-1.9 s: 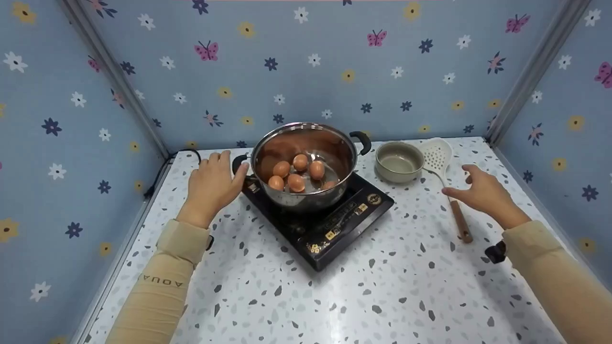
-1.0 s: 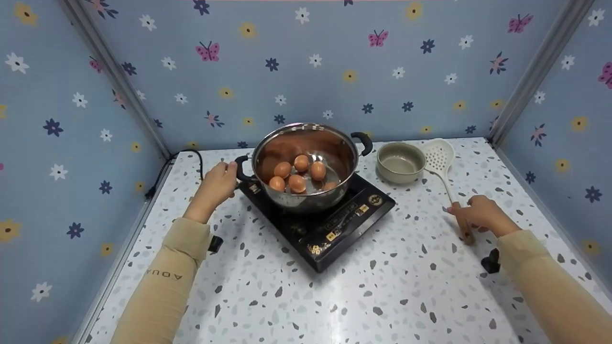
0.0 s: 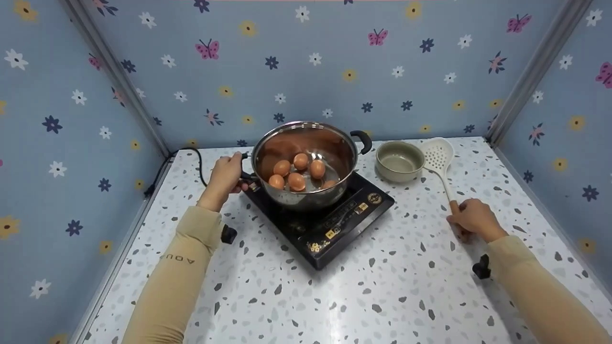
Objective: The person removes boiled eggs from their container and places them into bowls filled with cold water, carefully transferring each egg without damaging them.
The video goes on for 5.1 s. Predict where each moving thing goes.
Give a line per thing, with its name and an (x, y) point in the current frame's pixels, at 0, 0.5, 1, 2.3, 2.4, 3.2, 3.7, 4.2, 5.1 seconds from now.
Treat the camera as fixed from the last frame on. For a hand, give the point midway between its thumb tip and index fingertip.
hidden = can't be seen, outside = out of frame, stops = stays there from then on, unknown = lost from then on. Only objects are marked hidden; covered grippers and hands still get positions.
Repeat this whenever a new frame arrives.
white slotted spoon with wooden handle: (446, 183) (446, 183) (446, 184) (452, 176) (452, 174) (450, 154) (440, 142) (423, 137) (386, 135)
right hand: (445, 212) (443, 208) (439, 205) (446, 195) (447, 192) (450, 175) (445, 165) (434, 160) (409, 157)

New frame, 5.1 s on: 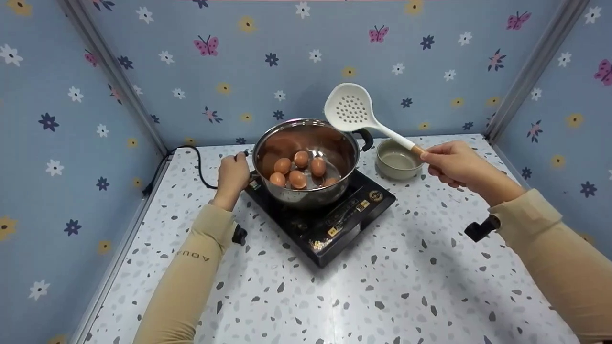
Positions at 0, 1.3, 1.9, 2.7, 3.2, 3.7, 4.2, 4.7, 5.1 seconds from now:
white slotted spoon with wooden handle: (388, 132) (354, 149) (348, 153) (342, 161) (343, 166) (342, 168) (341, 169) (340, 167) (347, 161)
brown egg: (297, 180) (297, 180) (297, 180) (295, 187) (291, 189) (288, 187) (280, 182) (278, 174) (287, 161)
right hand: (411, 154) (380, 158) (368, 158) (365, 156) (368, 154) (370, 153) (367, 158) (368, 159) (374, 158)

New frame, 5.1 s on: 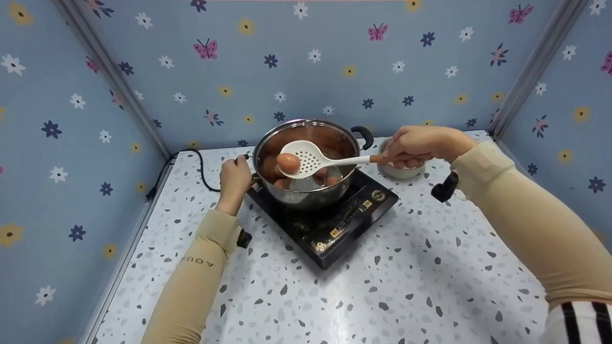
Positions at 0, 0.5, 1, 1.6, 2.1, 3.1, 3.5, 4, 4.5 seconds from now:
white slotted spoon with wooden handle: (348, 161) (364, 151) (376, 143) (393, 135) (411, 129) (439, 135) (443, 144) (445, 156) (443, 165)
brown egg: (288, 162) (305, 147) (317, 134) (333, 121) (353, 113) (384, 114) (390, 121) (395, 134) (396, 146)
right hand: (375, 157) (390, 149) (406, 142) (420, 136) (436, 132) (460, 139) (461, 149) (462, 161) (460, 171)

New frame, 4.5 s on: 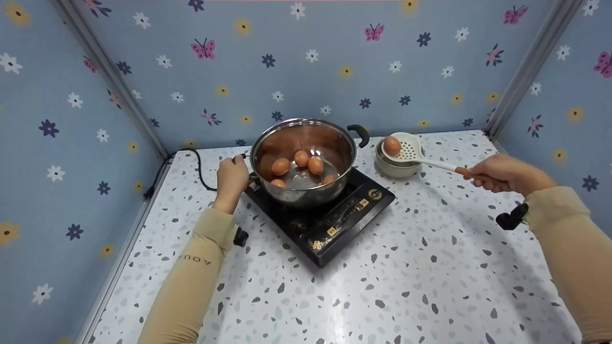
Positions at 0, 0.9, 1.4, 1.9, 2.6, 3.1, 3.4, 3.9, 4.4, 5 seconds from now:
white slotted spoon with wooden handle: (439, 164) (435, 165) (434, 163) (437, 162) (444, 152) (444, 135) (441, 128) (433, 119) (415, 115) (384, 120)
brown egg: (392, 145) (386, 155) (387, 158) stops
right hand: (455, 170) (453, 169) (452, 168) (456, 168) (463, 161) (464, 149) (461, 142) (455, 135) (438, 132) (411, 133)

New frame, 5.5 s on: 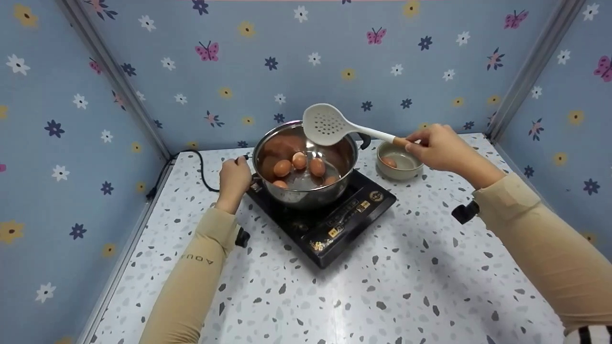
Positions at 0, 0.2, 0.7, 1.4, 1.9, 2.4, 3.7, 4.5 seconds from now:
white slotted spoon with wooden handle: (370, 132) (367, 135) (363, 137) (364, 139) (360, 141) (359, 145) (346, 160) (343, 167)
right hand: (398, 143) (393, 144) (387, 143) (385, 145) (380, 145) (378, 146) (372, 149) (374, 151)

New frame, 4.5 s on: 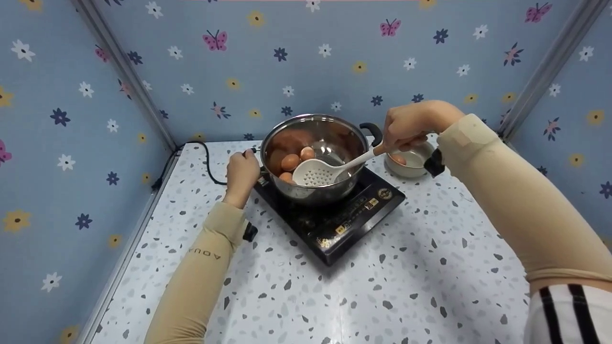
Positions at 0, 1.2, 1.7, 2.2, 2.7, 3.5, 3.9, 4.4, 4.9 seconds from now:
white slotted spoon with wooden handle: (353, 163) (356, 164) (355, 163) (357, 155) (372, 143) (395, 130) (413, 126) (432, 134) (446, 142)
brown egg: hidden (305, 182) (298, 172) (305, 151) (324, 130) (341, 115) (362, 108) (384, 111) (402, 120)
right hand: (386, 148) (387, 150) (386, 154) (387, 153) (399, 145) (423, 136) (437, 134) (452, 139) (464, 149)

